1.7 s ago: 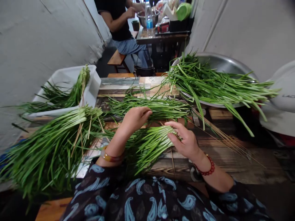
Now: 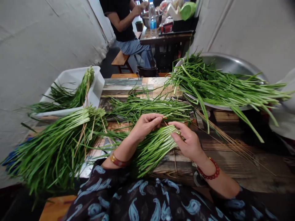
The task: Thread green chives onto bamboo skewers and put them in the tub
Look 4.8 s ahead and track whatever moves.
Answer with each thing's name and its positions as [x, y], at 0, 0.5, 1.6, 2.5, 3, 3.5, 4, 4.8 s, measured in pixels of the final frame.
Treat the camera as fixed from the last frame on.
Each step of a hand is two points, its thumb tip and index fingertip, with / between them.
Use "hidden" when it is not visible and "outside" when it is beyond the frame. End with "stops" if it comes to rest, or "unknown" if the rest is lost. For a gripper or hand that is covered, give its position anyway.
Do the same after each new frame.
single green chive: [150, 125] [150, 126] [151, 125] [151, 126] [151, 127] [153, 132] hidden hidden
left hand: [164, 119]/[164, 120] [163, 122]/[165, 123] [163, 122]/[164, 123] [163, 122]/[164, 124] [163, 123]/[165, 125] [165, 126]/[166, 129] [161, 121]/[162, 124] [162, 116]/[160, 119]

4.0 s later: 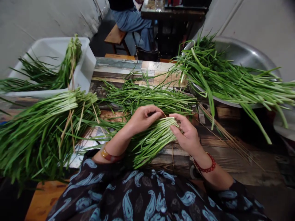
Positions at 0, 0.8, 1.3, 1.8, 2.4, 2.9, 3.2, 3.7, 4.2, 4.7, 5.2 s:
bamboo skewer full of chives: [160, 134] [160, 133] [162, 134] [162, 134] [162, 134] [162, 133] [162, 134] [162, 134] [161, 133] [161, 132] [157, 127]
single green chive: [147, 117] [147, 112] [152, 119] [152, 119] [152, 118] [152, 119] [152, 118] [153, 125] [154, 125] hidden hidden
left hand: [162, 113]/[163, 117] [164, 108]/[161, 110] [168, 114]/[165, 116] [168, 116]/[165, 116] [167, 115]/[165, 116] [165, 114]/[167, 117] [167, 113]/[167, 116] [168, 119]/[166, 124] [170, 119]/[167, 123] [169, 117]/[167, 119] [164, 111]/[160, 115]
right hand: [171, 127]/[169, 117] [172, 127]/[170, 117] [173, 128]/[172, 117] [173, 128]/[172, 117] [173, 128]/[172, 117] [173, 127]/[172, 116] [173, 127]/[172, 116] [172, 128]/[174, 111] [172, 127]/[172, 114] [177, 122]/[175, 107] [174, 126]/[175, 107]

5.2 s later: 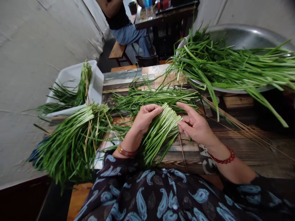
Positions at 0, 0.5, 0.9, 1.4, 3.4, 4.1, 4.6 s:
bamboo skewer full of chives: [161, 126] [162, 126] [152, 126] [149, 129] hidden [45, 157] [76, 125]
left hand: [165, 109]/[162, 114] [165, 108]/[167, 112] [152, 103]/[153, 106] [146, 109]/[155, 103] [52, 200]/[63, 174] [34, 175]/[32, 162] [85, 128]/[74, 115]
right hand: [178, 122]/[176, 104] [179, 117]/[175, 105] [179, 125]/[172, 120] [181, 121]/[175, 118] unknown

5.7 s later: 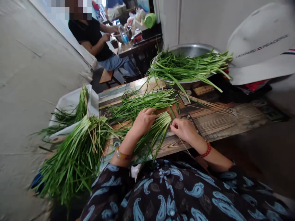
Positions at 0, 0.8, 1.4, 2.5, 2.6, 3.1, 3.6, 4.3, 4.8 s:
bamboo skewer partly threaded with chives: [158, 126] [158, 121] [160, 129] [162, 128] [162, 128] [160, 129] [162, 128] stops
single green chive: hidden hidden hidden hidden hidden [147, 108] [148, 114] stops
left hand: [155, 118]/[158, 118] [137, 107]/[141, 96] [162, 116]/[160, 124] [167, 104]/[168, 102] [168, 104]/[167, 105] [158, 103]/[156, 105] [157, 107]/[159, 110] stops
right hand: [173, 125]/[173, 128] [176, 121]/[176, 118] [165, 117]/[163, 115] [164, 113]/[164, 116] [164, 113]/[163, 116] [165, 113]/[164, 116] [164, 114]/[161, 112] [163, 114]/[159, 112] [164, 114]/[158, 112]

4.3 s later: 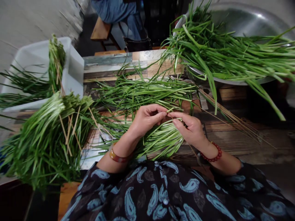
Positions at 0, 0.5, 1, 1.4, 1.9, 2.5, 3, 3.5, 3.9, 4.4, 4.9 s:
single green chive: hidden hidden hidden hidden hidden hidden hidden [150, 107] [153, 113] stops
left hand: [170, 114]/[168, 114] [169, 114]/[169, 114] [168, 113]/[170, 115] [167, 114]/[166, 117] [165, 112]/[166, 111] [166, 116]/[162, 118] [161, 105]/[163, 104] [160, 105]/[165, 103] [167, 110]/[170, 110] [168, 111]/[169, 112] [168, 112]/[169, 114]
right hand: [174, 120]/[167, 116] [174, 121]/[166, 115] [173, 120]/[166, 115] [173, 120]/[167, 117] [174, 121]/[171, 118] [174, 123]/[172, 121] [174, 123]/[172, 120] [174, 122]/[172, 119] [174, 119]/[170, 114] [174, 120]/[167, 112] [174, 120]/[167, 113]

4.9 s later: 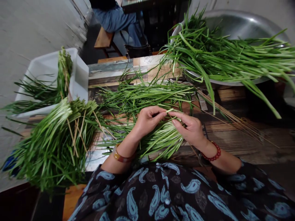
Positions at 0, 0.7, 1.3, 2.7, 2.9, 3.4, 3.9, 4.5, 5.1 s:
single green chive: [153, 117] [156, 123] hidden hidden hidden hidden hidden hidden hidden
left hand: [168, 113]/[169, 115] [169, 117]/[170, 119] [157, 121]/[157, 122] [174, 114]/[170, 114] [173, 111]/[170, 111] [174, 113]/[172, 112] [166, 109]/[167, 110] [170, 114]/[171, 115] [169, 113]/[171, 114]
right hand: [174, 121]/[167, 115] [173, 119]/[172, 108] [174, 124]/[172, 121] [173, 128]/[172, 126] [173, 127]/[171, 125] [173, 126]/[171, 124] [176, 123]/[174, 121] [176, 120]/[169, 114] [175, 120]/[169, 114]

